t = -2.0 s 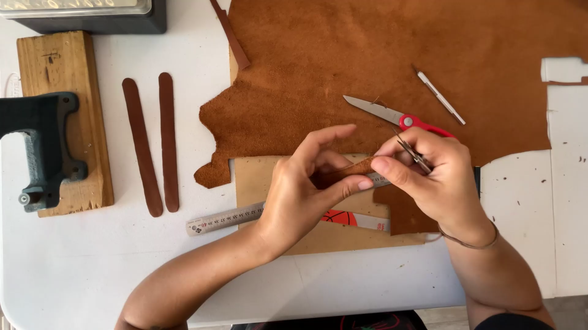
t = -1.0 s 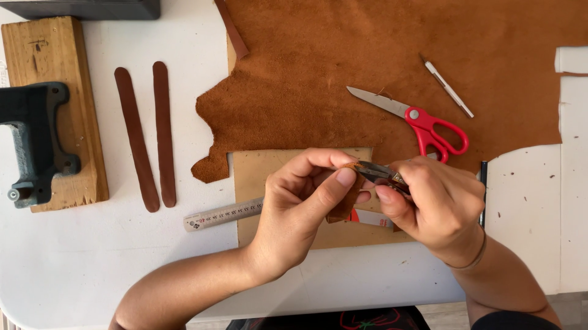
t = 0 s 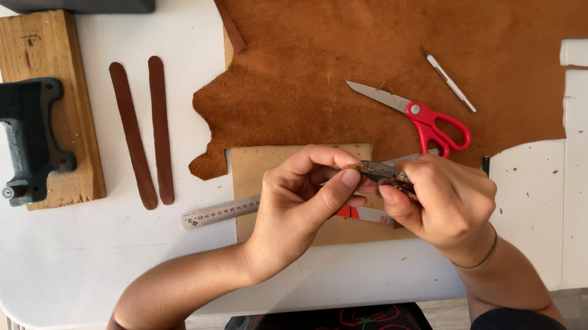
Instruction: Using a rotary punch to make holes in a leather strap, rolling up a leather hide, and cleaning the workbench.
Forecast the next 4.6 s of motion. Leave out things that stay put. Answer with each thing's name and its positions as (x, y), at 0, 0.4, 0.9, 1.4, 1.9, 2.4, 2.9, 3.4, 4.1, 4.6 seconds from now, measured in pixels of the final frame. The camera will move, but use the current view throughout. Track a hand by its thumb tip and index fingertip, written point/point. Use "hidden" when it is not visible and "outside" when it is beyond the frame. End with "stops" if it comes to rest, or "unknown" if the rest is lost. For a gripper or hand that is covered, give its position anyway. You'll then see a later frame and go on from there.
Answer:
brown leather strap: (349, 172) (349, 170) (331, 180) (328, 173) (349, 149) (355, 147) (330, 149) (334, 158) (337, 151) (349, 157)
metal thread snips: (393, 177) (395, 179) (396, 179) (395, 171) (408, 120) (445, 138) (437, 161) (422, 171) (424, 169) (428, 179)
left hand: (350, 177)/(354, 172) (351, 177)/(356, 173) (356, 177)/(358, 179) (350, 172)/(353, 174) (382, 162)/(351, 121) (371, 164)/(380, 154) (368, 166)/(373, 155) (367, 173)/(372, 155) (372, 171)/(376, 161) (382, 180)/(390, 176)
right hand: (391, 190)/(405, 174) (396, 189)/(406, 176) (397, 192)/(414, 176) (396, 182)/(416, 173) (384, 133)/(412, 152) (400, 143)/(403, 160) (429, 176)/(440, 152) (420, 181)/(429, 165) (423, 180)/(440, 170) (423, 190)/(437, 176)

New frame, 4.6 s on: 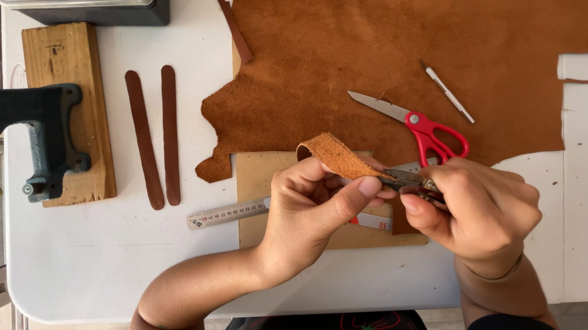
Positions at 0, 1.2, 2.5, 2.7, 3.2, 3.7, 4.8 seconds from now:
brown leather strap: (345, 162) (346, 155) (345, 152) (342, 146) (347, 147) (343, 148) (337, 143)
metal thread snips: (421, 185) (422, 178) (431, 166) (439, 154) (424, 161) (419, 161) (410, 158)
left hand: (375, 184)/(383, 180) (378, 182)/(378, 184) (379, 178)/(369, 182) (384, 175)/(385, 156) (365, 165)/(365, 154) (368, 168)/(366, 159) (365, 169)/(361, 172)
right hand: (415, 195)/(430, 183) (422, 189)/(441, 175) (426, 180)/(442, 165) (399, 180)/(414, 158) (422, 174)/(422, 149) (415, 170)/(435, 156) (404, 167)/(428, 156)

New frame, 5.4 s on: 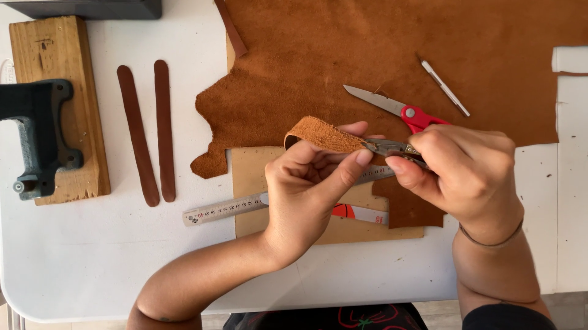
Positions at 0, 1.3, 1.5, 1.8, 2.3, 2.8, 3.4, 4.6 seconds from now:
brown leather strap: (333, 138) (336, 140) (336, 142) (332, 140) (332, 142) (334, 143) (350, 135) (348, 144)
metal thread snips: (404, 150) (419, 161) (418, 161) (415, 161) (412, 161) (411, 163) (429, 156) (414, 160)
left hand: (364, 163)/(355, 173) (366, 166)/(354, 137) (366, 166)/(355, 141) (364, 166)/(351, 139) (364, 168)/(348, 153) (369, 172)/(356, 151) (357, 150)/(363, 159) (361, 162)/(368, 166)
right hand: (398, 159)/(423, 154) (416, 166)/(435, 161) (414, 169)/(434, 160) (413, 171)/(435, 161) (409, 172)/(432, 162) (407, 175)/(430, 162) (422, 164)/(444, 149) (410, 170)/(434, 160)

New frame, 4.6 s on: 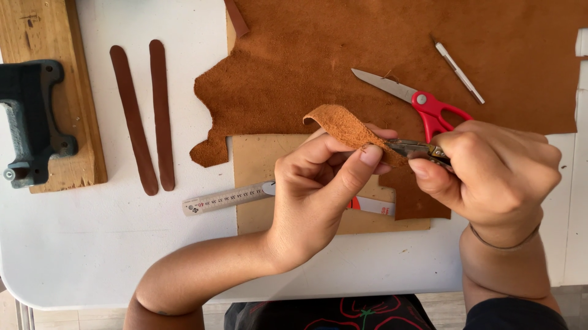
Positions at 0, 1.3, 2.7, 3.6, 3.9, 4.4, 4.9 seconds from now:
metal thread snips: (428, 152) (453, 143) (429, 149) (424, 151) stops
left hand: (372, 155)/(379, 159) (367, 141)/(373, 131) (366, 144)/(373, 153) (373, 151)/(384, 150) (375, 157)/(385, 156) (377, 158)/(387, 154) (381, 158)/(369, 182)
right hand: (424, 163)/(449, 152) (409, 157)/(431, 139) (431, 161)/(451, 145) (423, 162)/(443, 150) (422, 165)/(444, 152) (418, 169)/(437, 152) (418, 164)/(435, 150)

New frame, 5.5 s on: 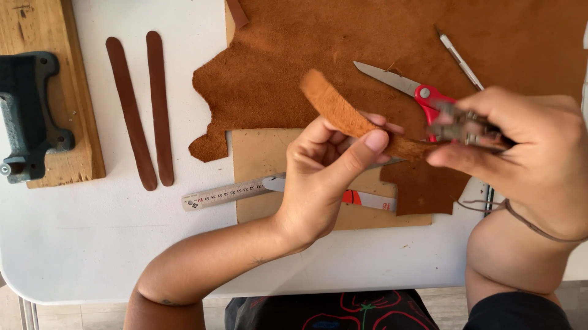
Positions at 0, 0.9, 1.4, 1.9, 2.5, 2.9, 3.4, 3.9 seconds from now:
metal thread snips: (470, 128) (435, 142) (430, 139) (425, 143) (430, 139) (448, 139) (426, 134) (421, 135)
left hand: (379, 141)/(378, 127) (378, 152)/(376, 130) (376, 148)/(371, 131) (383, 153)/(379, 127) (387, 151)/(378, 101) (370, 134)/(380, 136) (374, 141)/(381, 132) (373, 142)/(382, 127)
right hand: (428, 156)/(444, 117) (435, 158)/(453, 128) (430, 155)/(452, 131) (423, 160)/(448, 131) (434, 152)/(453, 133) (450, 149)/(461, 130) (428, 150)/(447, 125) (419, 149)/(444, 130)

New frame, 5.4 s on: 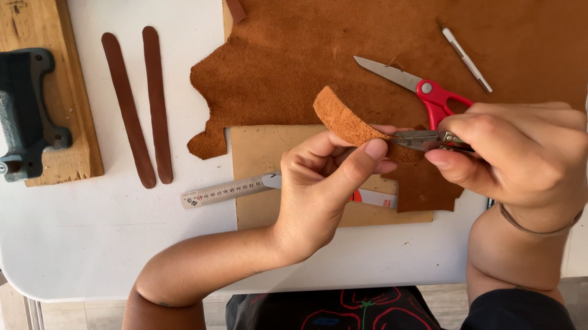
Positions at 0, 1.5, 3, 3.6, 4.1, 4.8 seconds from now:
left hand: (376, 149)/(386, 141) (382, 156)/(390, 140) (384, 153)/(402, 140) (380, 150)/(392, 145) (381, 149)/(390, 145) (388, 152)/(397, 135)
right hand: (437, 151)/(451, 124) (422, 157)/(443, 134) (440, 156)/(468, 136) (435, 152)/(458, 137) (434, 152)/(456, 137) (432, 152)/(449, 134)

